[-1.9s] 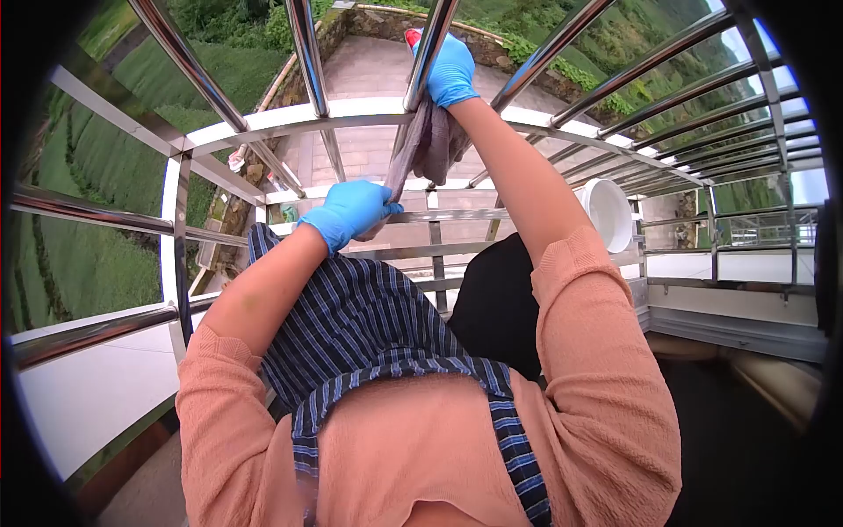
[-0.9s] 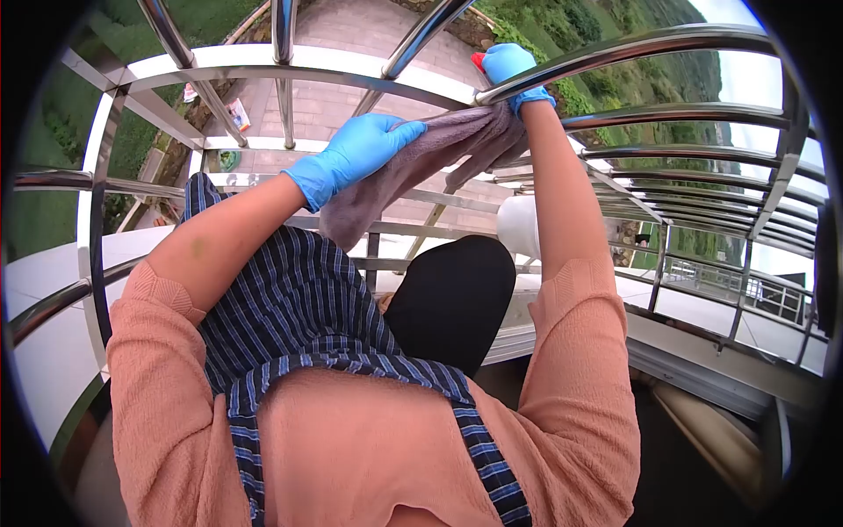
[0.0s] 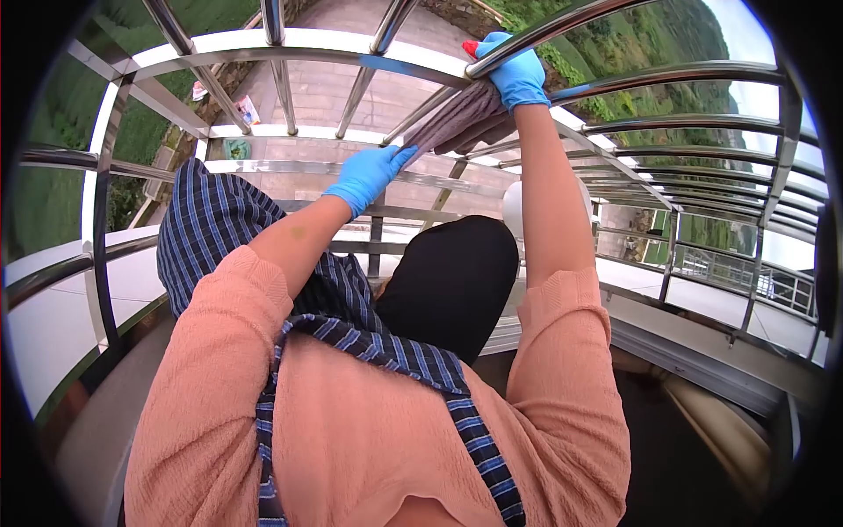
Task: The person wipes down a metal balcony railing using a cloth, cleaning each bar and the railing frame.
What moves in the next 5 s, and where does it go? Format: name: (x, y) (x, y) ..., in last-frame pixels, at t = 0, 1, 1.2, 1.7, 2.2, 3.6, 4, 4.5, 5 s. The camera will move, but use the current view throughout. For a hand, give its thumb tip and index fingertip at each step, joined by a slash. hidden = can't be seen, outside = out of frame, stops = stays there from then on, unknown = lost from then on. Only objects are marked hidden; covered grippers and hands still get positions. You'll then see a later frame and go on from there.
gray-purple cleaning cloth: (461, 121) (423, 116) (411, 96) (399, 98) (409, 107) (432, 96) (425, 102) (577, 30) (449, 127)
left hand: (412, 153)/(401, 153) (465, 26)/(444, 19) (474, 23)/(448, 13) (438, 26)/(423, 19) (450, 45)/(442, 36) (362, 118)/(366, 105) (387, 137)/(386, 124) (483, 50)/(488, 39) (423, 110)/(426, 102)
right hand: (470, 46)/(485, 56) (471, 164)/(466, 164) (466, 128)/(450, 128) (482, 123)/(449, 137) (458, 168)/(432, 169) (472, 90)/(478, 99) (467, 115)/(473, 106) unknown

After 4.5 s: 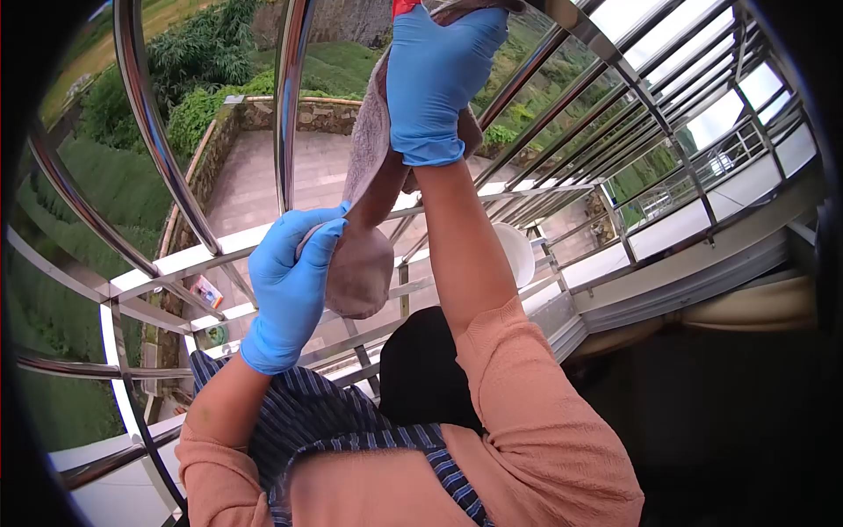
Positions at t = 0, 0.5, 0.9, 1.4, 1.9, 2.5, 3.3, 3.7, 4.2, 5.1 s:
gray-purple cleaning cloth: (375, 178) (361, 263) (418, 284) (424, 223) (417, 238) (413, 265) (389, 254) (394, 262) (409, 259) (413, 229)
left hand: (333, 232)/(333, 219) (334, 265)/(334, 258) (375, 273)/(373, 265) (406, 240)/(403, 239) (406, 253)/(400, 245) (373, 284)/(369, 278) (376, 281)/(376, 269) (373, 279)/(371, 268) (382, 285)/(380, 273) (393, 224)/(392, 230)
right hand: (414, 3)/outside (368, 214)/(383, 202) (484, 209)/(477, 204) (429, 160)/(427, 164) (422, 153)/(424, 158) (451, 230)/(455, 223) (375, 173)/(377, 173) (372, 188)/(377, 182) (431, 217)/(429, 199) (425, 146)/(428, 150)

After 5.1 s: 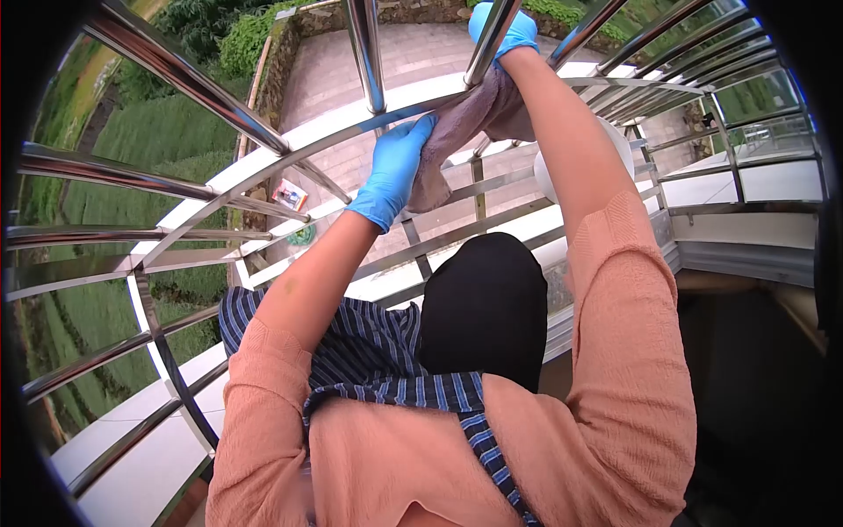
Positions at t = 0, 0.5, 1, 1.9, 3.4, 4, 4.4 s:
gray-purple cleaning cloth: (468, 121) (479, 123) (484, 166) (438, 124) hidden (544, 88) (545, 92)
left hand: (429, 117)/(434, 125) (445, 143)/(438, 155) (415, 184)/(408, 186) (445, 40)/(424, 39) unknown
right hand: (476, 14)/(482, 20) (464, 18)/(468, 24) (539, 80)/(537, 74) (514, 103)/(495, 112) unknown

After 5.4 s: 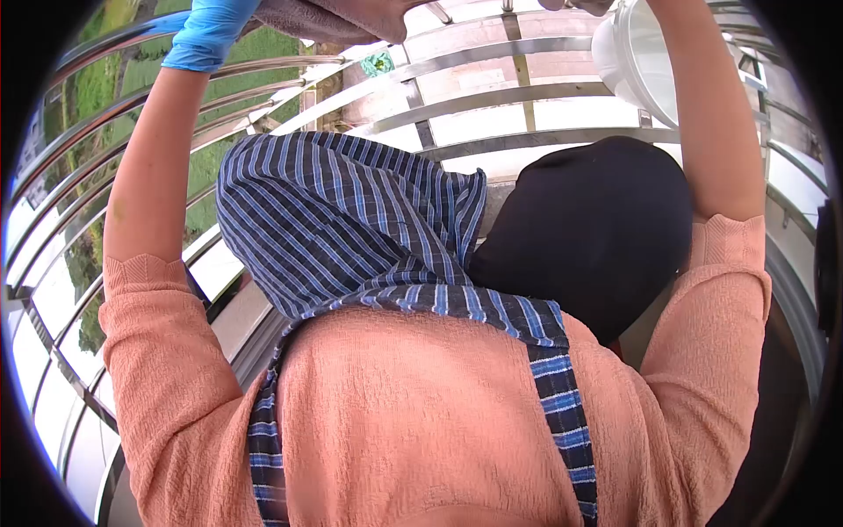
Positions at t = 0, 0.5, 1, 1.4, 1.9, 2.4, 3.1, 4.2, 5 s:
gray-purple cleaning cloth: (432, 13) (397, 35) (392, 23) (388, 14) (409, 27) (397, 18) (310, 107) (275, 119) (321, 99)

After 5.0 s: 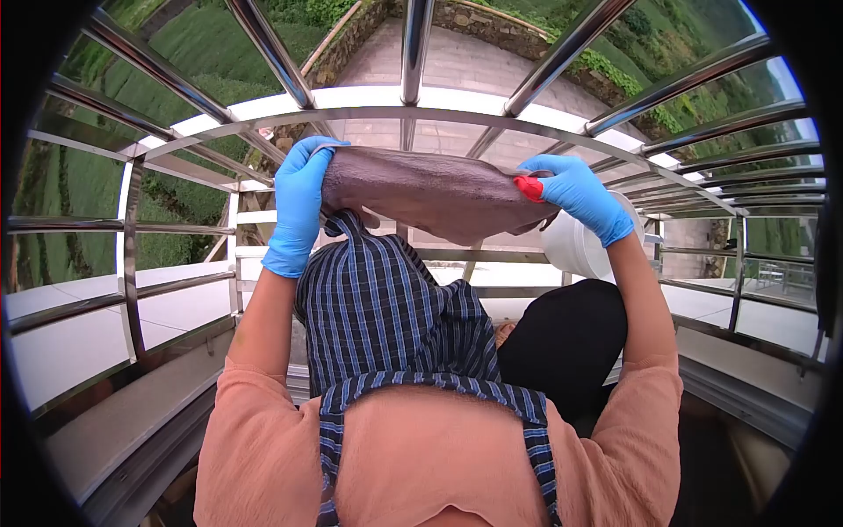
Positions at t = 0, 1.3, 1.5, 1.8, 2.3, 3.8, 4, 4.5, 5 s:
gray-purple cleaning cloth: (428, 194) (493, 181) (528, 190) (571, 197) (558, 179) (568, 209) (571, 200) (572, 155) (576, 176)
left hand: (328, 150)/(341, 142) (404, 150)/(401, 142) (483, 137)/(479, 126) (602, 107)/(592, 103) (565, 77)/(551, 73) (555, 143)/(551, 140) (507, 147)/(503, 147) (562, 158)/(551, 159) (518, 204)/(507, 200)
right hand: (525, 177)/(516, 163) (585, 157)/(575, 167) (615, 179)/(601, 185) (612, 226)/(601, 234) (611, 186)/(595, 190) (610, 226)/(591, 225) (655, 153)/(640, 166) (580, 60)/(587, 74) (612, 88)/(608, 93)

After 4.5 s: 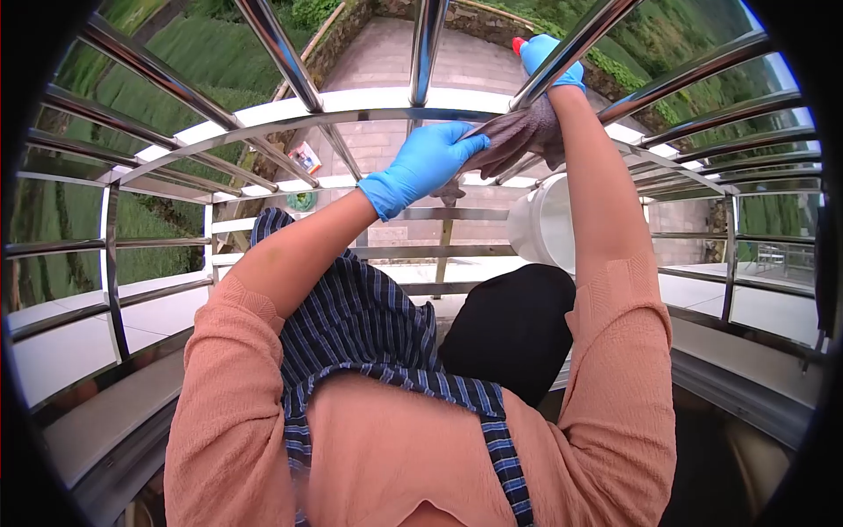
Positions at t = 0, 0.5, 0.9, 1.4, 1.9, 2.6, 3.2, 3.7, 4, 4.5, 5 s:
gray-purple cleaning cloth: (511, 138) (508, 159) (560, 175) (561, 162) (568, 163) (575, 208) (551, 147) (533, 148) (545, 157) (597, 191) (617, 192)
left hand: (482, 142)/(477, 144) (444, 194)/(437, 192) (475, 172)/(475, 171) (555, 145)/(544, 155) (530, 180)/(521, 184) (526, 165)/(524, 161) (577, 71)/(563, 63) (566, 84)/(545, 73) (583, 84)/(565, 72) (580, 89)/(599, 92) (661, 134)/(672, 130)
right hand: (519, 38)/(533, 53) (540, 59)/(540, 66) (645, 127)/(634, 141) (575, 69)/(586, 76) (570, 77)/(582, 83) (646, 183)/(639, 165) (613, 176)/(585, 190) (602, 170)/(568, 156) (569, 211)/(545, 207) (561, 271)/(556, 226) (632, 200)/(633, 151)

